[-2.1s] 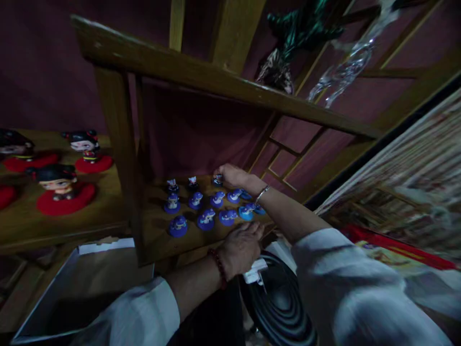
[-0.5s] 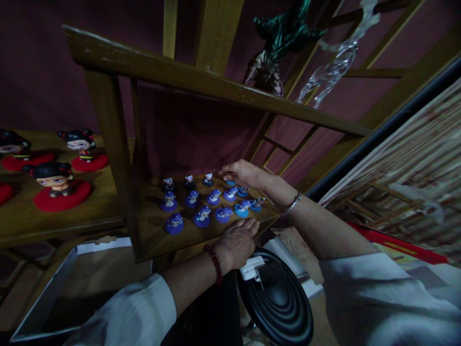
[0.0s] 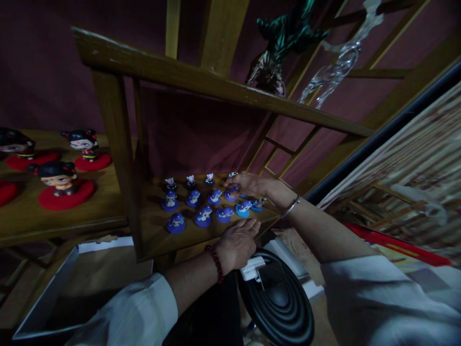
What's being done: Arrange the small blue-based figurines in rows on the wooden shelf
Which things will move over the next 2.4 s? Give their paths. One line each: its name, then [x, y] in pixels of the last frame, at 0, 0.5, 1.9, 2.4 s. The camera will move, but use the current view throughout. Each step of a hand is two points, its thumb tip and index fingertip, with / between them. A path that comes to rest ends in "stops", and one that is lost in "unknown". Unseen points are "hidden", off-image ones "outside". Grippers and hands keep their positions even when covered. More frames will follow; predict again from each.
left hand: [251, 252]/[256, 241] [252, 252]/[256, 241] [178, 272]/[162, 240] [166, 234]/[155, 211]

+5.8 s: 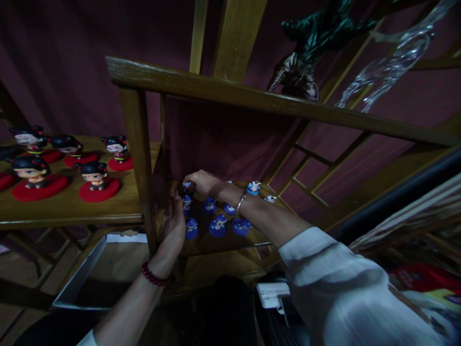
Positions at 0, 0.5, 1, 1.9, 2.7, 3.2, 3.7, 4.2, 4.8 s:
right hand: [190, 188]/[186, 189] [188, 187]/[184, 188] [199, 184]/[189, 174] [207, 186]/[200, 181] [215, 207]/[204, 202] [217, 205]/[210, 203] [217, 206]/[206, 199] [232, 201]/[224, 195] [235, 209]/[227, 205]

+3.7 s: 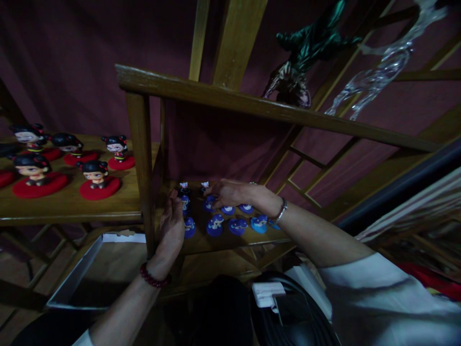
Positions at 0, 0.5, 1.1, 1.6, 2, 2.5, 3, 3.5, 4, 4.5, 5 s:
right hand: [214, 206]/[203, 198] [229, 201]/[221, 195] [231, 209]/[224, 205] [233, 204]/[227, 201] [233, 204]/[227, 203] [233, 204]/[226, 201] [234, 206]/[226, 201] [250, 191]/[242, 188] [249, 216]/[239, 209] [239, 230]/[230, 226] [239, 226]/[235, 225]

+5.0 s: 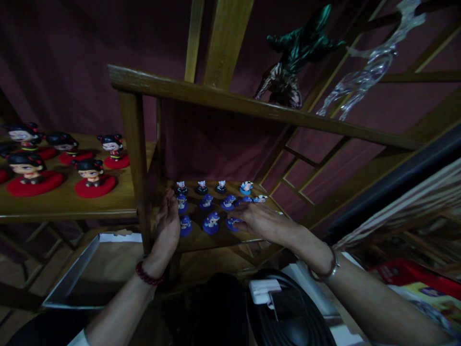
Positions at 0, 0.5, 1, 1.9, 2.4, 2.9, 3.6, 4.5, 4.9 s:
white cat figurine on black base: [202, 187] [202, 187] [202, 187] [202, 187] [202, 187] [202, 187] [202, 187] [209, 185] [214, 185]
right hand: [234, 224]/[231, 223] [236, 222]/[228, 209] [222, 184]/[215, 176] [225, 187]/[224, 191] [231, 187]/[229, 190] [232, 190]/[228, 191] [214, 185]/[206, 181] [209, 185]/[207, 185] [215, 186]/[213, 188]

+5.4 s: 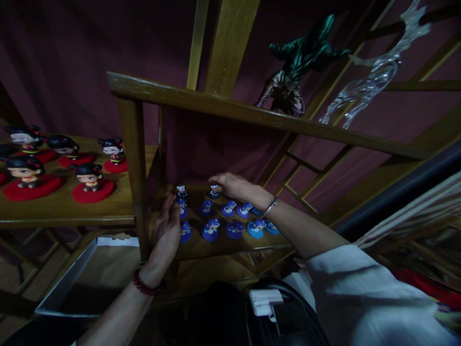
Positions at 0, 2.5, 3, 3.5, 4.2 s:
right hand: [215, 190]/[209, 185] [229, 211]/[231, 210] [230, 212]/[227, 206] [210, 207]/[199, 198] [207, 208]/[200, 206]

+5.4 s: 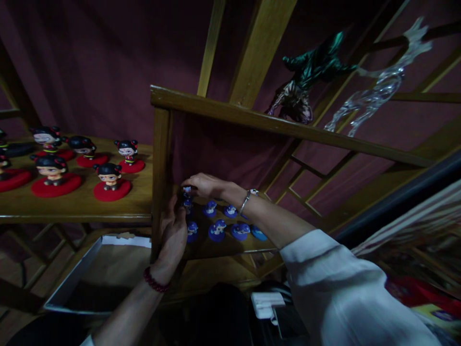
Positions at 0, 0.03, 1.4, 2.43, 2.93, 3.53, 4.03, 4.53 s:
right hand: [190, 193]/[183, 191] [190, 193]/[184, 192] [191, 191]/[188, 193] [188, 191]/[184, 192] [194, 180]/[188, 173] [202, 241]/[205, 211] [230, 248]/[227, 221] [216, 262]/[212, 238]

